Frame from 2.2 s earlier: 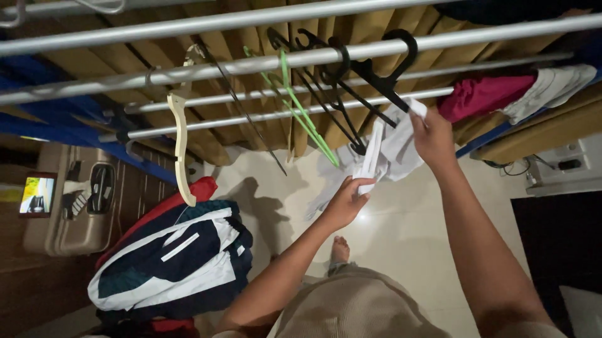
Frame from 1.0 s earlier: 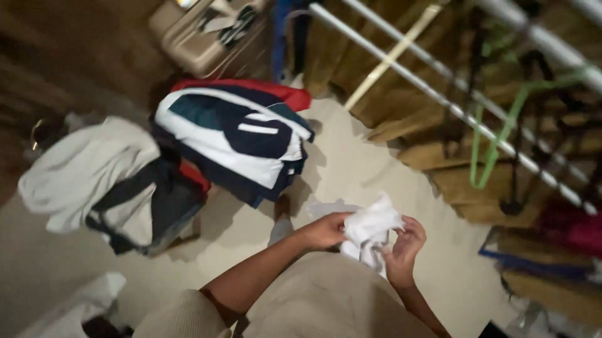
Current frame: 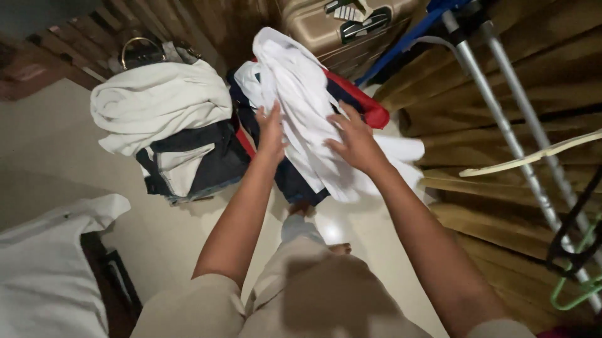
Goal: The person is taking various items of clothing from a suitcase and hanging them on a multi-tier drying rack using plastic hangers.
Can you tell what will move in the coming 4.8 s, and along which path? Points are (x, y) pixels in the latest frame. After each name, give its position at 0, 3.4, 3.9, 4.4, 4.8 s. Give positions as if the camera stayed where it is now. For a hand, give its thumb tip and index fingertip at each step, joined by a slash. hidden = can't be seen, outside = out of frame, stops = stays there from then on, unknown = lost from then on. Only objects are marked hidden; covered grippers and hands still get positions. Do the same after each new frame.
white collared shirt: (306, 117) (331, 139) stops

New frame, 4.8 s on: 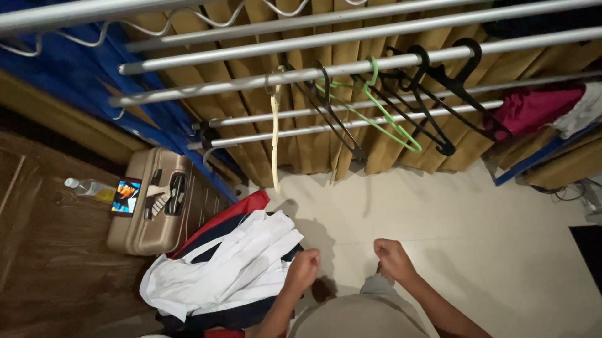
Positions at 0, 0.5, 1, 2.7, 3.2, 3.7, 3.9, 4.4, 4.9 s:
white collared shirt: (229, 268) (229, 268) (229, 268) (215, 276) (202, 280) (187, 296) (193, 303) (279, 281) (280, 283)
left hand: (312, 263)/(311, 268) (336, 236)/(340, 232) (337, 235)/(342, 227) (191, 303)/(187, 310) (174, 293)/(169, 297) (243, 281)/(254, 279) (255, 298)/(257, 272) (277, 276)/(278, 269) (270, 275)/(275, 286)
right hand: (382, 250)/(386, 257) (351, 234)/(353, 208) (348, 234)/(351, 204) unknown

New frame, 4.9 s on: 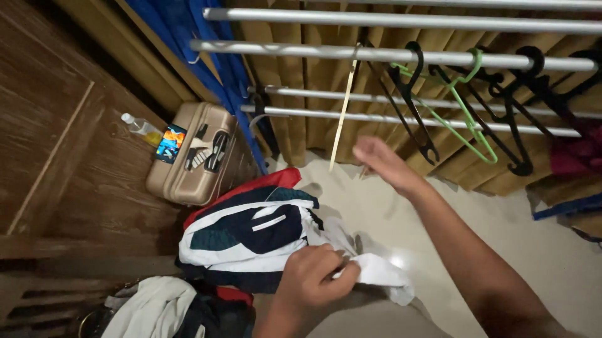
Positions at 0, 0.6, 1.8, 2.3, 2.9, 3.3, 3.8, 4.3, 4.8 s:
white collared shirt: (367, 268) (344, 267) (359, 208) (302, 193) (322, 201) (348, 209) (367, 205) (382, 206) (375, 194)
cream plastic hanger: (345, 105) (362, 123) (395, 228) (397, 233) (357, 192) (382, 200) (384, 186) (418, 166) (400, 158)
left hand: (343, 255)/(348, 268) (307, 248)/(311, 256) (387, 207)/(386, 197) (368, 222)/(367, 212) (323, 192)/(324, 181) (357, 213)/(361, 197) (361, 196)/(367, 177) (356, 193)/(350, 167) (303, 132)/(309, 137)
right hand: (358, 153)/(357, 145) (351, 125)/(352, 108) (415, 249)/(394, 237) (433, 232)/(386, 240) (413, 212)/(417, 213) (379, 244)/(385, 240) (412, 212)/(414, 206) (425, 198)/(426, 196) (429, 201)/(423, 189)

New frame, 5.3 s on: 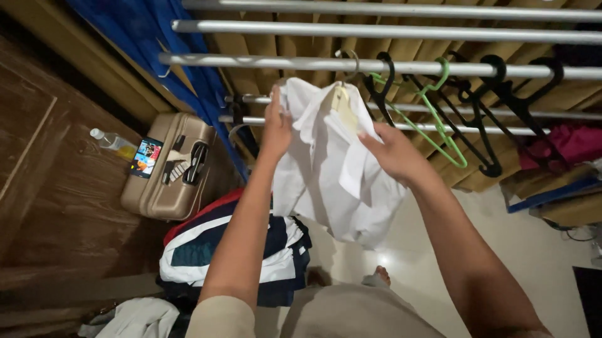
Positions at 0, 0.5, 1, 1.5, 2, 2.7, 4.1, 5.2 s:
white collared shirt: (334, 164) (325, 147) (311, 150) (307, 133) stops
cream plastic hanger: (341, 101) (317, 93) (315, 102) hidden hidden hidden (330, 94) (330, 94)
navy, white and teal jacket: (221, 249) (221, 249) (221, 249) (221, 249) (218, 255) (172, 278) (543, 266) (398, 230)
black plastic hanger: (381, 96) (381, 96) (381, 96) (381, 96) (381, 96) (381, 96) (381, 96) (539, 237)
left hand: (286, 114)/(275, 86) (307, 117)/(295, 98) (296, 189)/(292, 182) (250, 279)/(258, 285) (195, 269)/(195, 273) (224, 238)/(217, 237) (449, 249)/(456, 252) (371, 201)/(358, 191)
right hand: (358, 136)/(354, 135) (328, 123)/(328, 119) (334, 128)/(338, 123) (376, 249)/(378, 246) (360, 263)/(365, 269) (198, 283)/(161, 247) (489, 185)/(470, 189) (550, 235)/(536, 229)

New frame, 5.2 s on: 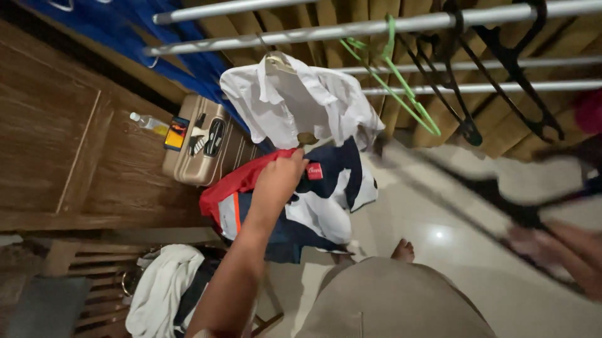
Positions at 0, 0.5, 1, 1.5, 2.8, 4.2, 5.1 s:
navy, white and teal jacket: (325, 192) (353, 191) (351, 178) (347, 174) (344, 180) (398, 186) (456, 214)
black plastic hanger: (494, 207) (383, 214) (385, 206) (413, 214) (357, 166) (387, 183) (453, 185)
left hand: (307, 166)/(302, 156) (357, 164)/(347, 168) (368, 190)/(386, 184) (378, 201)/(381, 156) (303, 164)/(286, 158) (336, 174)/(315, 174) (335, 113)/(332, 94)
right hand: (496, 203)/(486, 197) (423, 246)/(400, 228) (396, 232)/(396, 223) (406, 222)/(401, 218) (428, 185)/(425, 177) (415, 197)/(432, 198) (466, 208)/(484, 224)

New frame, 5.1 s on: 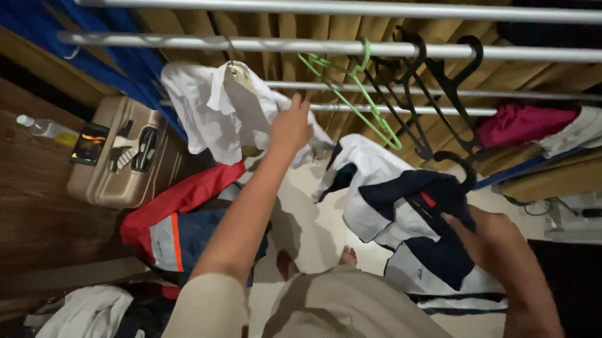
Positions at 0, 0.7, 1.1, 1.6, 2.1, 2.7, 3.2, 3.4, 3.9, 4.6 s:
white collared shirt: (240, 113) (244, 124) (240, 121) (243, 123) (269, 135) stops
navy, white and teal jacket: (414, 221) (340, 133) (316, 123) (309, 112) (336, 88) stops
black plastic hanger: (442, 197) (320, 76) (289, 67) (270, 65) hidden hidden hidden hidden hidden (296, 63)
red, navy and grey jacket: (188, 230) (188, 230) (188, 230) (188, 230) (188, 230) (188, 230) (184, 238) (175, 241) (148, 259) (318, 244)
left hand: (310, 127)/(306, 107) (288, 160)/(288, 152) (288, 159)/(289, 152) (295, 162)/(298, 151) (258, 278)/(258, 274) (198, 282)/(203, 282) (161, 266)/(158, 279) (148, 270)/(148, 268) (186, 253)/(192, 248) (316, 266)/(304, 252)
right hand: (447, 217)/(459, 230) (335, 105)/(346, 103) (301, 92)/(311, 100) (299, 120)/(310, 100) (366, 260)/(362, 255) (287, 237)/(299, 238) (243, 260)/(245, 264) (238, 255)/(241, 258) (146, 265)/(126, 234) (366, 249)/(352, 249)

